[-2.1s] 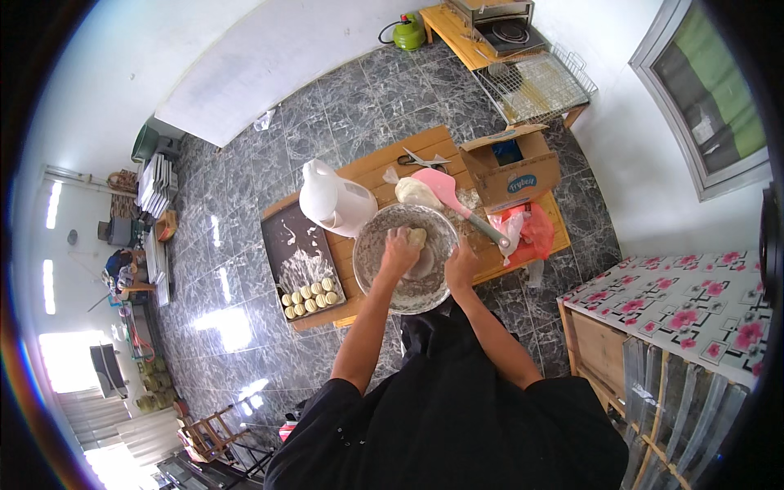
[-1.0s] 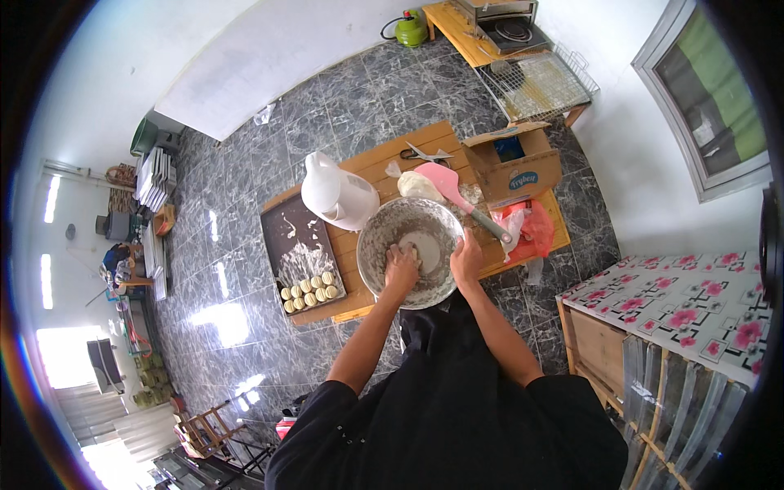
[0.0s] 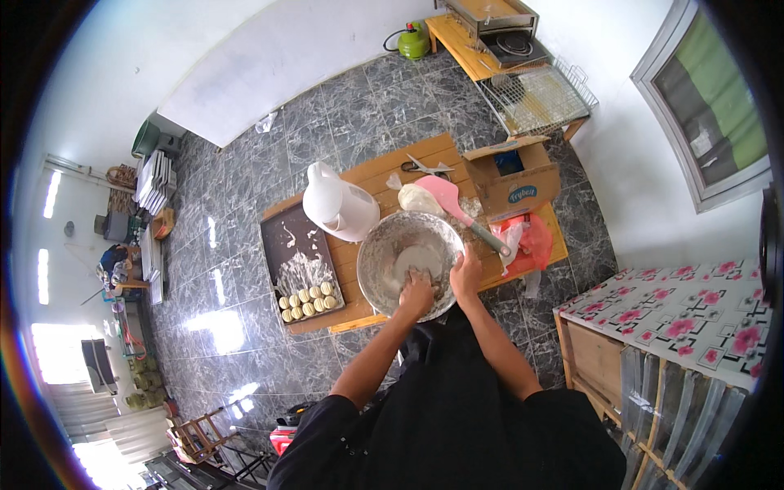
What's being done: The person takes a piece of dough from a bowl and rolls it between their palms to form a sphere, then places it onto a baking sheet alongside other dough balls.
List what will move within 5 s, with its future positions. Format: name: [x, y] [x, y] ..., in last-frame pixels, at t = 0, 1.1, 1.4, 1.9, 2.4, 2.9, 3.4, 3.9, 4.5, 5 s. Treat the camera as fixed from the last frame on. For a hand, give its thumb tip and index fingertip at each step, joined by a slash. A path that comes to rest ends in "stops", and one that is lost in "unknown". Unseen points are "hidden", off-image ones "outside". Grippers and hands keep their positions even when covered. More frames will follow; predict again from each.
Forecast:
piece of pale dough: [415, 277] [417, 274] [412, 268] [421, 285] [422, 254] [422, 284] [414, 267] [415, 252] [429, 287] [445, 302]
left hand: [433, 285]/[426, 273] [423, 265]/[408, 254] [429, 275]/[421, 262] [428, 290]/[417, 277] [442, 255]/[428, 235] [442, 293]/[433, 283] [430, 263]/[419, 258] [421, 242]/[411, 236] [430, 279]/[427, 279] [453, 278]/[450, 305]

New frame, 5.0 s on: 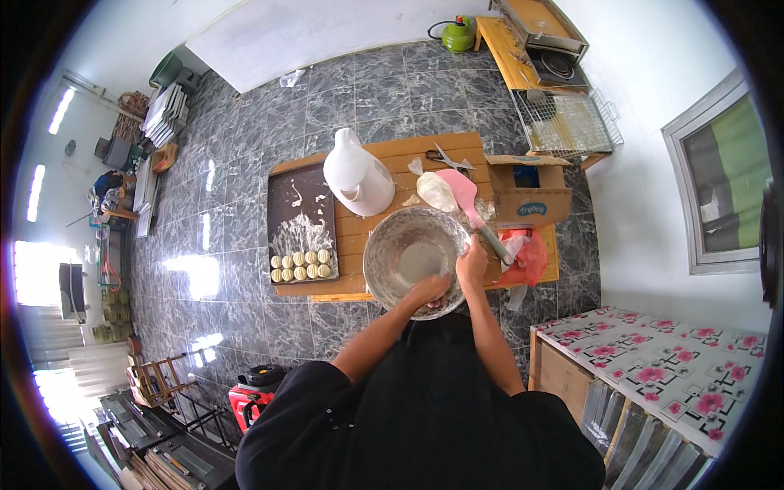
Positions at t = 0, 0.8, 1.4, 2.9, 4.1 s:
piece of pale dough: [437, 295] [426, 266] [428, 263] [430, 264] [413, 260]
left hand: [450, 274]/[441, 300] [433, 245]/[431, 261] [430, 259]/[432, 250] [428, 235]/[422, 248] [413, 262]/[407, 259]

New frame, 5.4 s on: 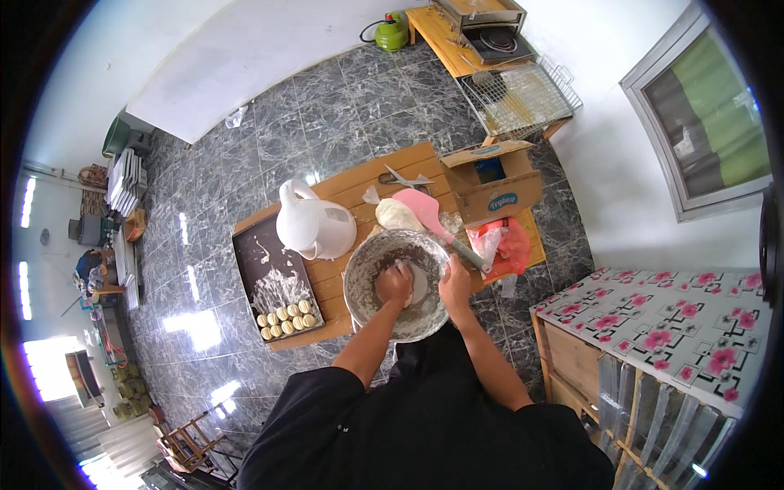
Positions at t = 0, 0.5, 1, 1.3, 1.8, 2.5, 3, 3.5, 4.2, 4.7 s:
piece of pale dough: [397, 281] [400, 275] [411, 298] [408, 287] [391, 281] [390, 275] [390, 271] [403, 293] [403, 297] [405, 287]
left hand: [401, 261]/[400, 277] [403, 260]/[401, 271] [416, 283]/[422, 282] [404, 260]/[411, 262] [407, 287]/[402, 279] unknown

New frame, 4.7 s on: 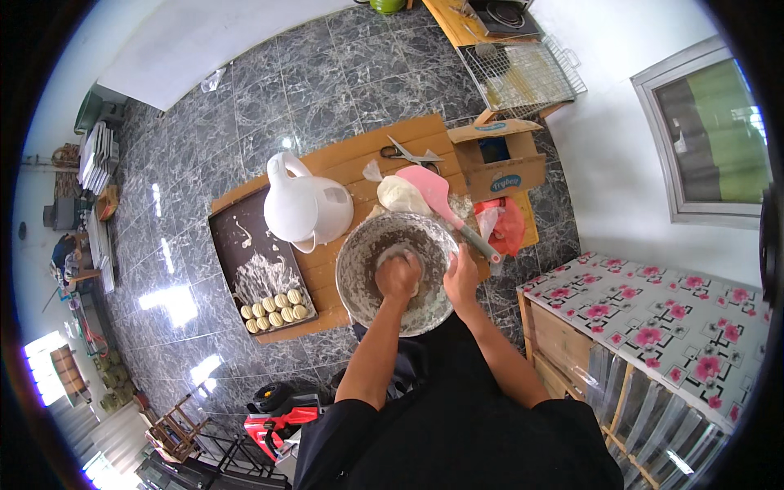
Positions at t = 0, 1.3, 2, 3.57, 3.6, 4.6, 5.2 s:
piece of pale dough: [403, 272] [404, 267] [388, 267] [387, 253] [387, 252] [395, 258] [392, 267]
left hand: [409, 254]/[403, 266] [405, 264]/[403, 254] [388, 263]/[387, 254] [384, 252]/[383, 252] [385, 250]/[384, 250] [361, 247]/[382, 248] [382, 246]/[379, 250]
right hand: [453, 256]/[458, 245] [451, 248]/[456, 243] [444, 247]/[447, 240] [405, 247]/[403, 248] [402, 244]/[401, 247] [411, 234]/[401, 236] [408, 235]/[402, 240]

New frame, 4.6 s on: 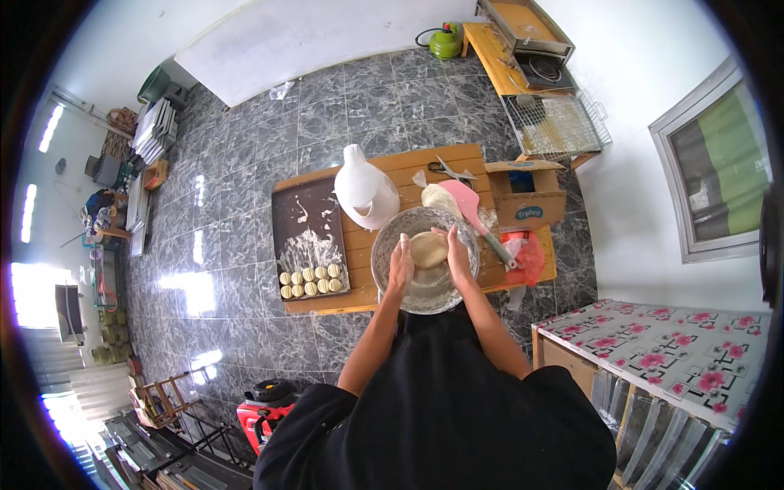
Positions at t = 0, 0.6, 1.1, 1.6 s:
left hand: [402, 234]/[418, 243] [420, 234]/[416, 240] [397, 227]/[408, 236] [401, 225]/[406, 248]
right hand: [444, 230]/[435, 234] [442, 230]/[435, 239] [428, 231]/[430, 239] [440, 224]/[437, 227]

